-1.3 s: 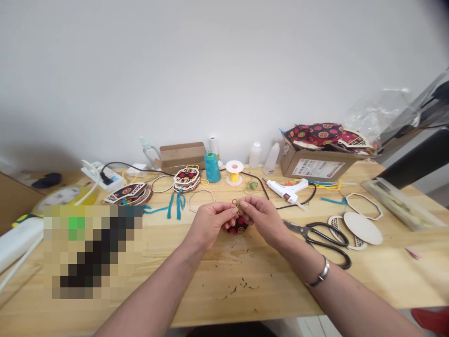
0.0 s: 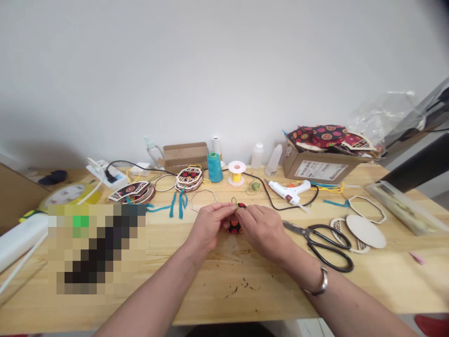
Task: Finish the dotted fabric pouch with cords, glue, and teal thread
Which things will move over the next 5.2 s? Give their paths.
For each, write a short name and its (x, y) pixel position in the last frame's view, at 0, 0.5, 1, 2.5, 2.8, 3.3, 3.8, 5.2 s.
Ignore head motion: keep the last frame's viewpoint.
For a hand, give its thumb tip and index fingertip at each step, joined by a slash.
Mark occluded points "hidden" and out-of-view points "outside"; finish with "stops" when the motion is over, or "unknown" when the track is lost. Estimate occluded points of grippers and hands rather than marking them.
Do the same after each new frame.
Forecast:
left hand: (238, 207)/(238, 209) (240, 208)/(239, 209) (242, 208)/(241, 215) (243, 211)/(243, 218) (244, 210)/(245, 219) (242, 210)/(242, 212) (244, 217)/(248, 217) (246, 214)/(246, 209)
right hand: (241, 217)/(241, 221) (243, 218)/(241, 221) (241, 202)/(241, 213) (239, 206)/(242, 211) (242, 205)/(245, 213) (244, 203)/(245, 210) (242, 204)/(246, 209) (244, 209)/(242, 213)

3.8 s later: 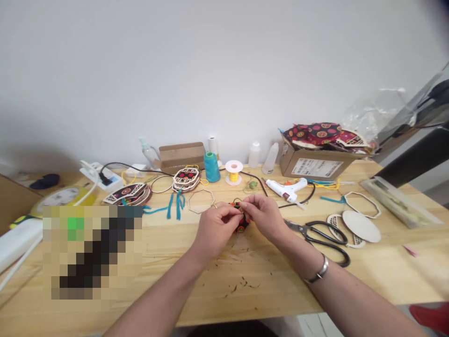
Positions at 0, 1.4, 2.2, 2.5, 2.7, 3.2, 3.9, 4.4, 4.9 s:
left hand: (242, 216)/(246, 216) (243, 213)/(243, 209) (239, 213)/(241, 217) (240, 212)/(242, 216) (241, 213)/(243, 217) (241, 211)/(241, 215) (241, 211)/(241, 215) (235, 206)/(235, 211) (234, 204)/(234, 209)

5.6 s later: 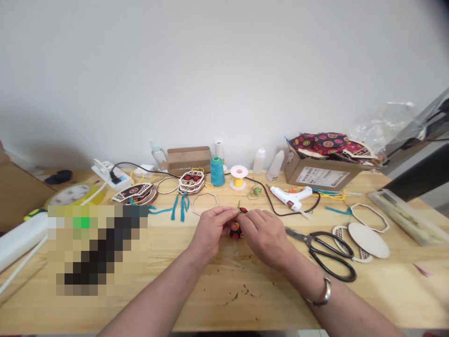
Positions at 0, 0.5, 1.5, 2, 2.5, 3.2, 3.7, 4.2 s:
dotted fabric pouch with green cord: (236, 227) (237, 226) (242, 227) stops
left hand: (240, 211)/(239, 217) (240, 209)/(238, 218) (247, 216)/(246, 224) (246, 217)/(246, 222) (246, 216)/(246, 224) (246, 216)/(245, 221) (244, 220)/(252, 221) (240, 212)/(242, 211)
right hand: (243, 222)/(243, 227) (244, 220)/(241, 221) (245, 205)/(248, 217) (240, 214)/(244, 216) (242, 212)/(246, 218) stops

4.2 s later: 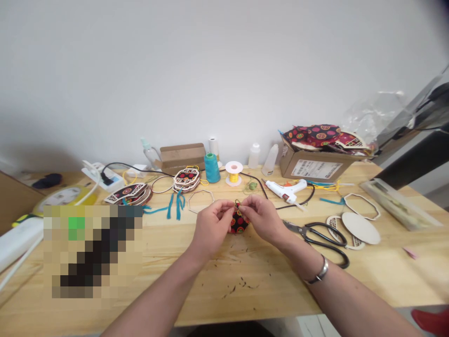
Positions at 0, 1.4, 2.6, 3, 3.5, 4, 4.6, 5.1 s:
left hand: (235, 208)/(237, 207) (240, 213)/(242, 215) (242, 212)/(239, 219) (241, 212)/(239, 217) (242, 213)/(239, 218) (241, 212)/(240, 217) (235, 207)/(235, 213) (236, 206)/(233, 212)
right hand: (240, 206)/(242, 211) (239, 208)/(241, 213) (237, 208)/(240, 212) (237, 207)/(241, 211) (237, 208)/(240, 212) (237, 207)/(240, 213) stops

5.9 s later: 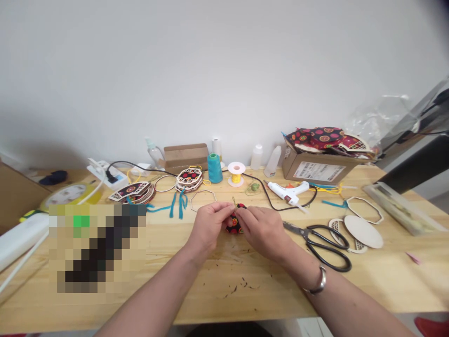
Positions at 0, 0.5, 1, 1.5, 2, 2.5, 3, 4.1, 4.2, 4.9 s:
left hand: (238, 207)/(237, 211) (239, 206)/(234, 215) (240, 207)/(239, 212) (240, 208)/(239, 215) (241, 211)/(240, 219) (243, 212)/(241, 221) (242, 213)/(242, 220) (242, 208)/(245, 219) (241, 207)/(244, 216) (242, 211)/(243, 214)
right hand: (241, 216)/(240, 219) (240, 220)/(237, 220) (239, 205)/(241, 203) (238, 210)/(240, 203) (237, 210)/(238, 209) (238, 210)/(242, 212) (238, 209)/(242, 213) (241, 207)/(245, 213) stops

